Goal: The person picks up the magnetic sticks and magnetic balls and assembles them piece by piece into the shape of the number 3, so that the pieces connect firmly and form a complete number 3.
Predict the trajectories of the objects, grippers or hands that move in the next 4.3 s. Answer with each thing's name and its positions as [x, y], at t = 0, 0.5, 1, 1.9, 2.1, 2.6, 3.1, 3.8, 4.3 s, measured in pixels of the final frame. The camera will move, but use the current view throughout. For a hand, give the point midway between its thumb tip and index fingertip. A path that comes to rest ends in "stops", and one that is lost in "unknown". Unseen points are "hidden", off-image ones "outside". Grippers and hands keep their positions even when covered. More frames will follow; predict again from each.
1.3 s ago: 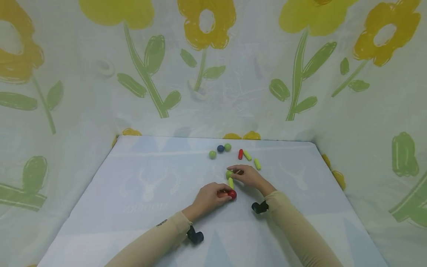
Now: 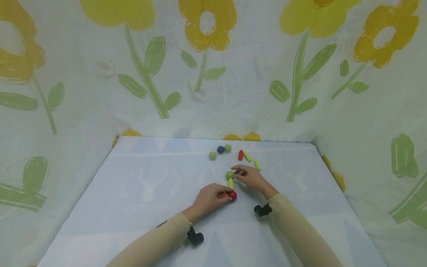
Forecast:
lime green magnetic stick: [258, 165] [258, 164] [258, 164] [250, 169] [247, 171] [243, 172] [238, 168] [230, 165] [227, 167]
right hand: [232, 174] [248, 167] [256, 163] [250, 170] [246, 172] [241, 174] [236, 168] [229, 165] [228, 167]

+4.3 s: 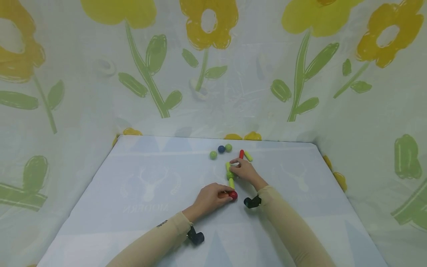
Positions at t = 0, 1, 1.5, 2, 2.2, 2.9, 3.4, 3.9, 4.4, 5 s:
green magnetic ball: [213, 155] [213, 155] [213, 155] [213, 155] [213, 155] [213, 155] [213, 155] [214, 157] [218, 159] [227, 156]
right hand: [229, 167] [231, 173] [231, 174] [230, 173] [230, 173] [225, 158] [214, 155] [211, 158] [215, 160] [226, 155]

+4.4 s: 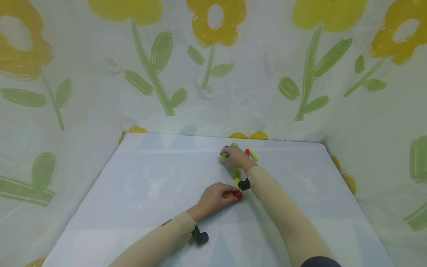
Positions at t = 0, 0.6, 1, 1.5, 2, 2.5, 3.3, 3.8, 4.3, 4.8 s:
green magnetic ball: [223, 158] [233, 155] [234, 157] stops
lime green magnetic stick: [254, 155] hidden hidden hidden hidden hidden [255, 155] [255, 168] [253, 170] [247, 161]
right hand: [220, 159] [231, 154] [233, 157] [234, 156] [234, 156] [243, 155] [253, 157] [256, 169] [254, 172] [248, 164]

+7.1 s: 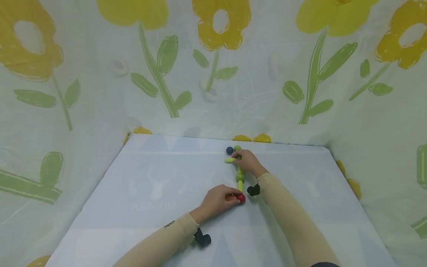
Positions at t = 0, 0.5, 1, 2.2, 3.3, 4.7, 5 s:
green magnetic ball: [238, 148] [238, 148] [237, 149] [225, 155] [223, 158] stops
right hand: [232, 160] [236, 154] [237, 150] [223, 154] [227, 159] [238, 159] [237, 159]

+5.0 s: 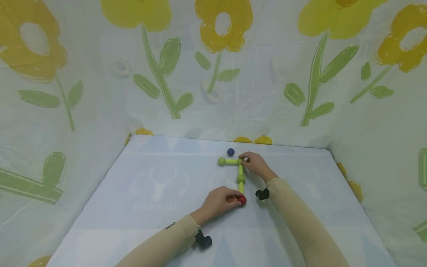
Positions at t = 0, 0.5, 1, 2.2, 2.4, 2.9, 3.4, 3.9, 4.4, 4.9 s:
red magnetic stick: hidden hidden [250, 157] [251, 174] [250, 171] [234, 173] [230, 176] stops
right hand: [238, 160] [239, 161] [249, 158] [253, 177] [251, 174] [235, 176] [231, 179] [231, 180] [236, 179] [238, 180]

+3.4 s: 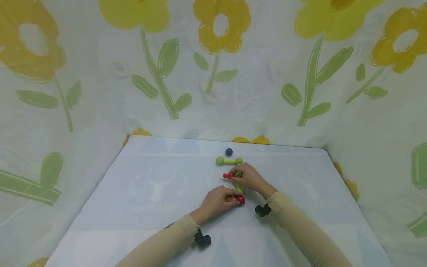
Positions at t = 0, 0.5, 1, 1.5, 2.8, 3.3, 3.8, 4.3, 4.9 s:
left hand: [239, 200] [239, 200] [239, 200] [239, 200] [211, 168] [212, 158] [215, 154] [222, 153] [226, 151]

